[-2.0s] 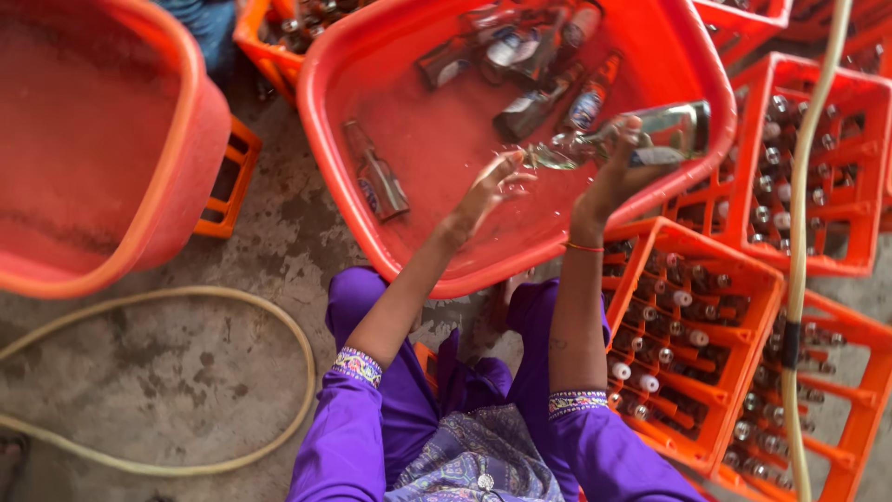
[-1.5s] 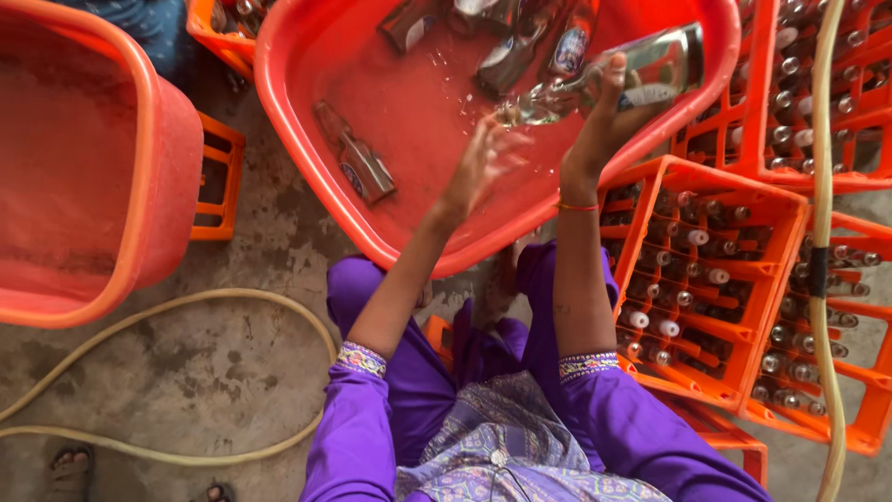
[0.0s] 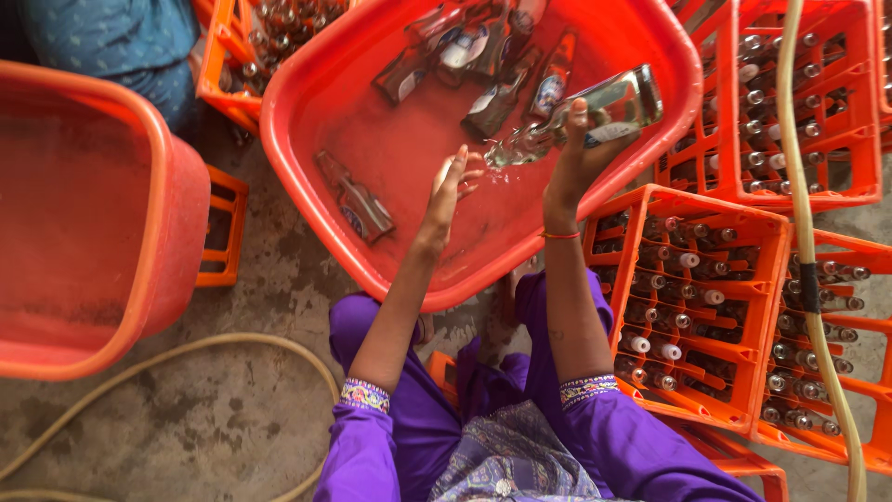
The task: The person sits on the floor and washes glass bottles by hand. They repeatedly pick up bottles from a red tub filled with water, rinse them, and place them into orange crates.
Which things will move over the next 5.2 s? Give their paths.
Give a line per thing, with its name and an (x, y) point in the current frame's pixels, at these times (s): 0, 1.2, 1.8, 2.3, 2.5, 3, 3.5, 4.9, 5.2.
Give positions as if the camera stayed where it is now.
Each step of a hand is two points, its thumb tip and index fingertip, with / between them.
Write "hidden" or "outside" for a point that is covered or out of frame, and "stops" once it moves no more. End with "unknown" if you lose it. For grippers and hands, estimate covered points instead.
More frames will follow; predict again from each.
clear glass bottle with label: (588, 116) (582, 120) (584, 123) (587, 123) (584, 122) (581, 124) (575, 124) (569, 111) (566, 116)
left hand: (457, 152)/(478, 157) (455, 156)/(491, 163) (462, 160)/(492, 157) (469, 166)/(496, 158) (458, 160)/(475, 147) (469, 164)/(488, 157) (486, 170)/(495, 157) (484, 187)/(469, 174) (500, 201)/(490, 177)
right hand: (578, 107)/(632, 99) (578, 107)/(625, 101) (585, 107)/(625, 103) (587, 106)/(628, 102) (587, 107)/(629, 102) (582, 107)/(621, 104) (577, 108)/(625, 100) (558, 111)/(592, 98) (544, 107)/(627, 93)

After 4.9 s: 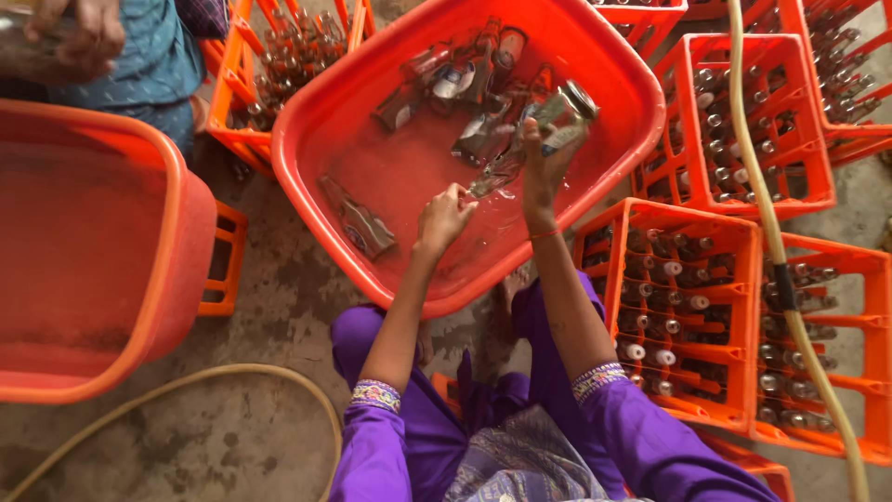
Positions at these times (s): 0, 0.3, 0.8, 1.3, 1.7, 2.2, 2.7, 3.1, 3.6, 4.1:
clear glass bottle with label: (544, 137) (541, 139) (569, 130) (568, 136) (569, 140) (568, 139) (575, 142) (673, 162) (690, 318) (690, 328)
left hand: (475, 209)/(461, 199) (490, 220)/(480, 200) (496, 197)/(489, 182) (461, 176)/(485, 176) (465, 176)/(488, 177) (471, 179)/(493, 173) (472, 178)/(497, 170) (484, 183)/(488, 177) (449, 235)/(437, 213) (451, 238)/(440, 220)
right hand: (534, 134)/(562, 127) (522, 132)/(590, 119) (553, 128)/(614, 114) (567, 131)/(619, 125) (571, 132)/(621, 127) (574, 132)/(619, 128) (581, 131)/(625, 128) (655, 156)/(697, 152) (684, 343)/(707, 312) (669, 328)/(673, 313)

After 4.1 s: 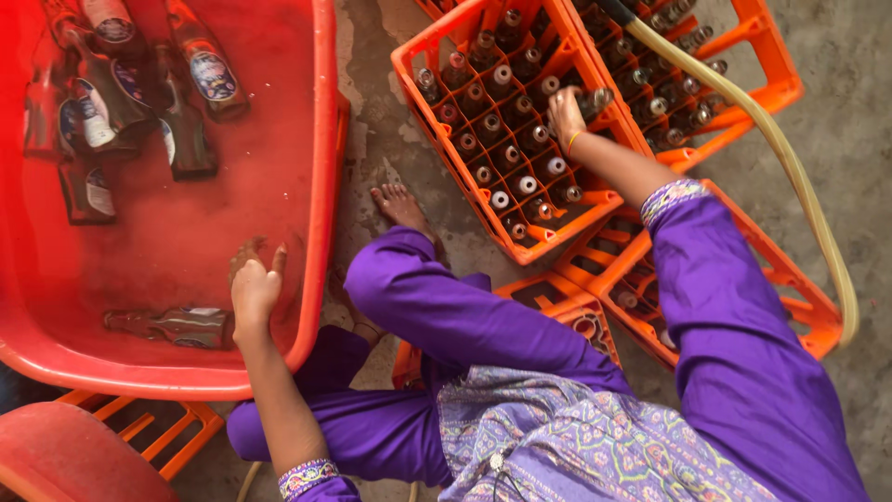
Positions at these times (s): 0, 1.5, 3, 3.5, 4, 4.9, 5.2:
clear glass bottle with label: (185, 132) (202, 148) (208, 209) (142, 163) (182, 130) (168, 275) (141, 249)
left hand: (283, 246)/(260, 236) (241, 145)/(192, 143) (266, 214)/(224, 202) (258, 254)/(229, 244) (245, 252)/(223, 246) (152, 281)/(146, 255) (124, 280)/(120, 260)
right hand: (565, 123)/(560, 103) (545, 132)/(545, 133) (230, 229)/(206, 191) (188, 203)/(136, 129) (133, 179)/(138, 103) (231, 263)/(160, 238) (166, 241)/(177, 173)

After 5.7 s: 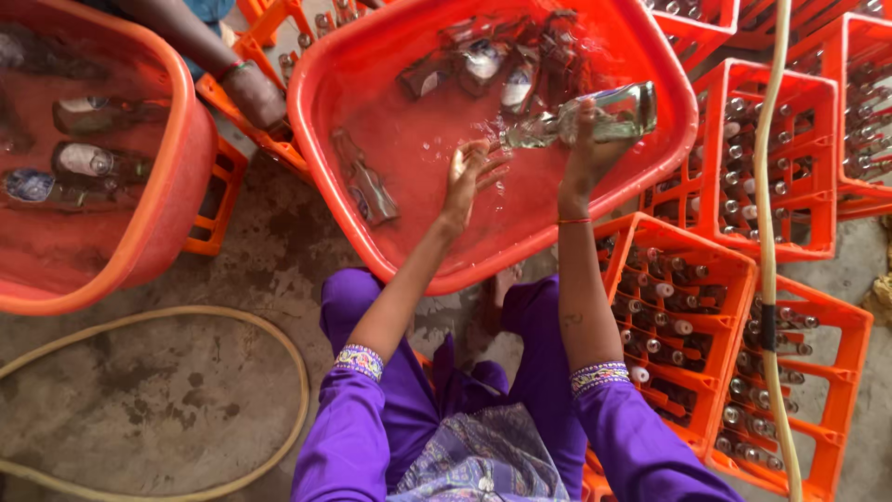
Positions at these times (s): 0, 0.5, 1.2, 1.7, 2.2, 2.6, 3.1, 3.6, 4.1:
left hand: (478, 146)/(482, 138) (479, 138)/(507, 132) (476, 138)/(489, 130) (485, 140)/(499, 133) (482, 140)/(495, 135) (475, 140)/(497, 142) (471, 136)/(490, 136) stops
right hand: (588, 103)/(621, 101) (610, 99)/(634, 103) (605, 101)/(631, 102) (605, 99)/(627, 102) (596, 106)/(634, 106) (586, 106)/(632, 104) (595, 104)/(625, 107) stops

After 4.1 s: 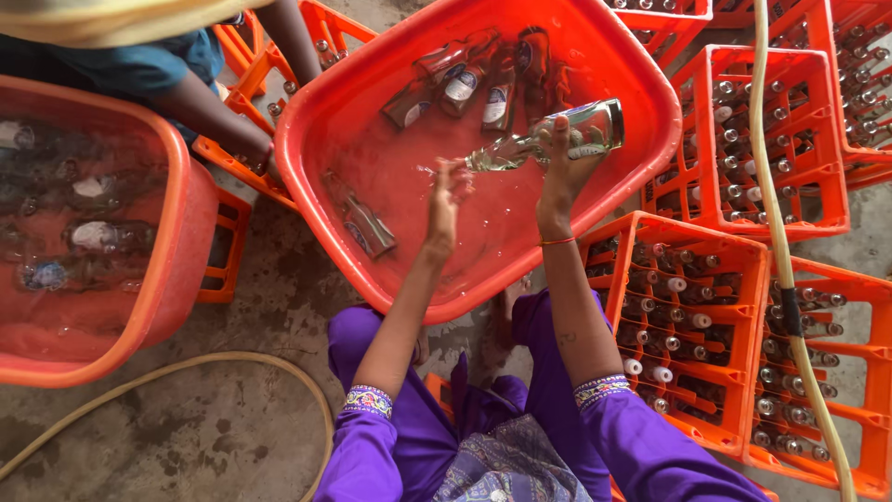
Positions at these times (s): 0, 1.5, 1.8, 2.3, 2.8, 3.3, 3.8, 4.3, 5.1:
left hand: (438, 169)/(463, 166) (458, 185)/(470, 178) (456, 176)/(473, 166) (453, 175)/(479, 173) (441, 173)/(469, 172) (448, 175)/(478, 176) (438, 173)/(479, 173) (464, 181)/(470, 178) (468, 181)/(472, 182)
right hand: (558, 127)/(581, 127) (562, 136)/(602, 130) (582, 134)/(616, 130) (580, 136)/(610, 128) (584, 131)/(609, 127) (583, 139)/(610, 131) (587, 139)/(607, 132) (584, 138)/(616, 130) (579, 139)/(616, 137)

